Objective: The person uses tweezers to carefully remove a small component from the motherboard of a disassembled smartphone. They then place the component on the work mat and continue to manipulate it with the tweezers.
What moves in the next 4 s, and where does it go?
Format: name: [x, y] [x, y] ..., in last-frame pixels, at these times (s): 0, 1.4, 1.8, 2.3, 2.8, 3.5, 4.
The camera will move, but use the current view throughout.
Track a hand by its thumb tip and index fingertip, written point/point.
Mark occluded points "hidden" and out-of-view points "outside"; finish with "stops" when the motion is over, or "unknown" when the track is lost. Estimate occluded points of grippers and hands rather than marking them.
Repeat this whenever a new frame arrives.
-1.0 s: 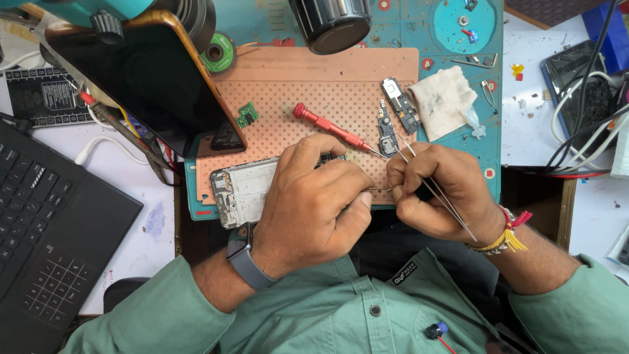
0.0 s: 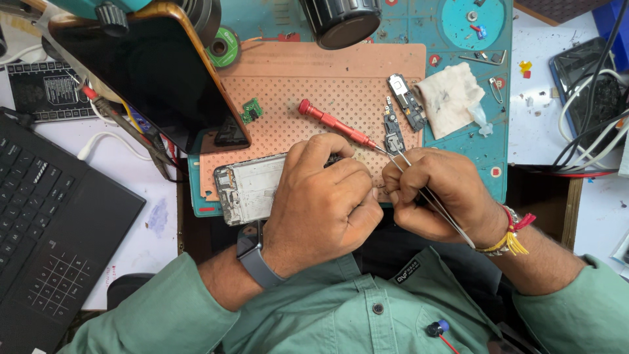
metal tweezers: [435, 202] [443, 190] [440, 191] [440, 193] [439, 193] [458, 211] [441, 202]
thin small wire: [379, 187] [384, 174] [390, 181] [399, 202] [395, 200] [377, 181] [380, 168]
left hand: [373, 198]/[359, 198] [375, 205]/[377, 192] [379, 210]/[386, 194] [387, 223]/[389, 209] [387, 218]/[386, 204] [370, 191]/[369, 181] [370, 186]/[369, 168]
right hand: [395, 201]/[412, 193] [405, 171]/[401, 163] [398, 174]/[400, 161] [407, 175]/[403, 158] [400, 180]/[404, 156] [400, 198]/[409, 180] [394, 175]/[400, 161]

